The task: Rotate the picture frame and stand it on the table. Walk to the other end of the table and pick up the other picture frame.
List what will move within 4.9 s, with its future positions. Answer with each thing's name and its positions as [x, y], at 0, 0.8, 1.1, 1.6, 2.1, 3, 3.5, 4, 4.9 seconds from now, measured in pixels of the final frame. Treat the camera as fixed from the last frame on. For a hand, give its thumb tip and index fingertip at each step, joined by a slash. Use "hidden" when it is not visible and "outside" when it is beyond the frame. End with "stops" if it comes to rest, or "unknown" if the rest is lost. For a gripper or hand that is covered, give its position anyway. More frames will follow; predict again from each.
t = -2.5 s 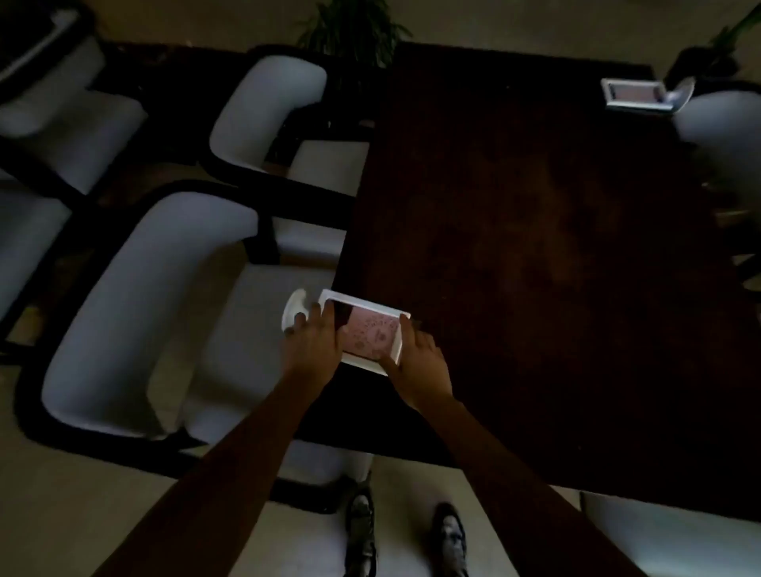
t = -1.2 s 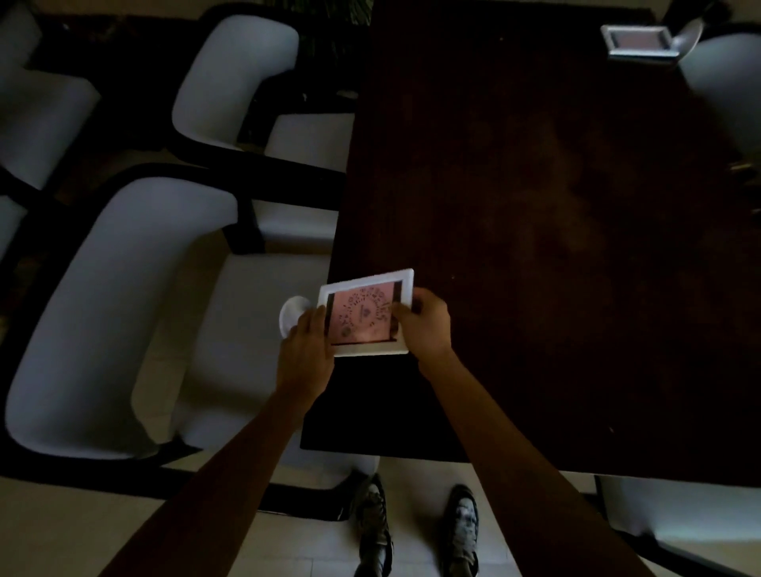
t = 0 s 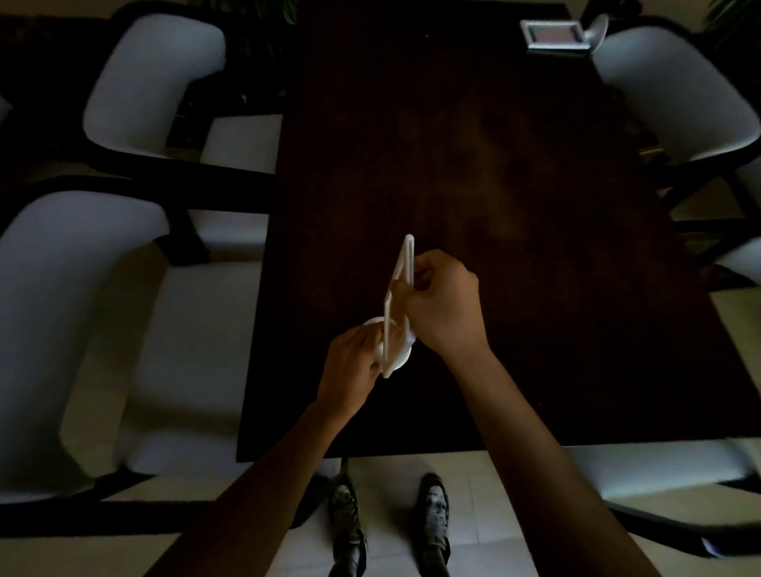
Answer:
white pedestal picture frame: [398, 309] [405, 312] [429, 309] [470, 302] [496, 296] [518, 294] [524, 294] [524, 294] hidden
left hand: [388, 355]/[389, 335] [402, 366]/[402, 327] [421, 357]/[415, 329] [457, 355]/[453, 317] [485, 347]/[477, 312] [502, 347]/[494, 309] [501, 343]/[494, 323] [673, 450]/[645, 444] outside
right hand: [400, 281]/[404, 272] [406, 351]/[400, 326] [432, 350]/[425, 320] [471, 341]/[463, 315] [498, 334]/[490, 305] [519, 331]/[513, 304] [552, 345]/[558, 304] [752, 392]/[730, 382] outside

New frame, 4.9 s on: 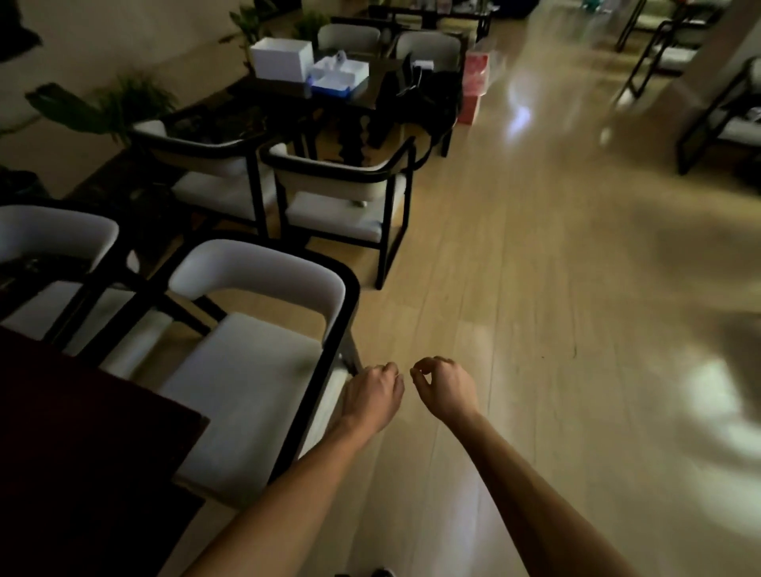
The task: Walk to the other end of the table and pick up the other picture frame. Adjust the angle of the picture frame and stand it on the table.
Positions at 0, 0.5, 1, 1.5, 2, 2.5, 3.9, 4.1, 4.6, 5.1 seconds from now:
left hand: [401, 372]/[396, 378] [435, 274]/[433, 282] [419, 200]/[414, 197] [366, 169]/[359, 169] [294, 153]/[285, 152] [207, 141]/[199, 143] outside outside outside outside
right hand: [413, 367]/[414, 368] [446, 279]/[445, 278] [425, 203]/[421, 202] [377, 162]/[372, 164] [295, 133]/[296, 139] [213, 127]/[210, 134] outside outside outside outside

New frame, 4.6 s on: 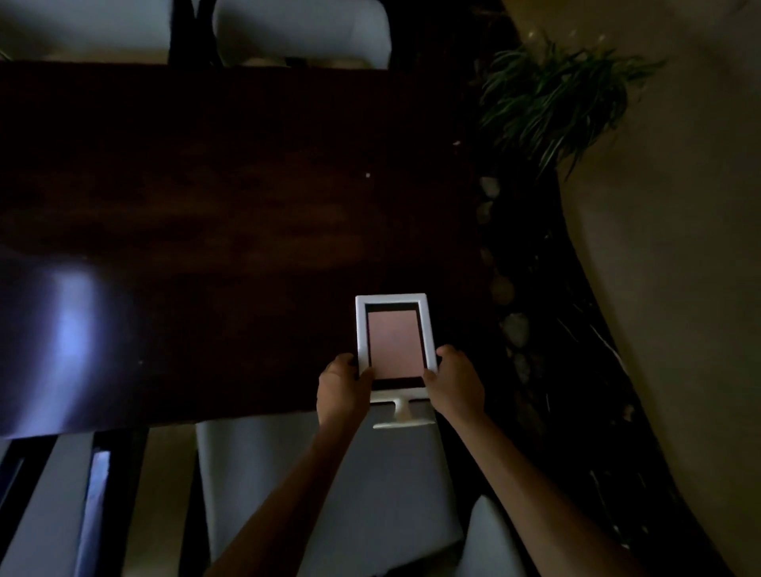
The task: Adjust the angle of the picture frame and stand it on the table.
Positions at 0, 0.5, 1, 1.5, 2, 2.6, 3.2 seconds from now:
white pedestal picture frame: [396, 349] [395, 329] [404, 333] [407, 337] [398, 293] [386, 210] [376, 158]
left hand: [367, 369]/[352, 358] [357, 349]/[347, 345] [361, 346]/[356, 342] [383, 413]/[372, 372] [387, 361]/[373, 322] [378, 279]/[368, 249] [368, 228]/[360, 207]
right hand: [425, 365]/[436, 353] [430, 356]/[439, 343] [432, 344]/[439, 322] [407, 407]/[422, 376] [394, 357]/[406, 322] [384, 274]/[395, 249] [373, 225]/[384, 206]

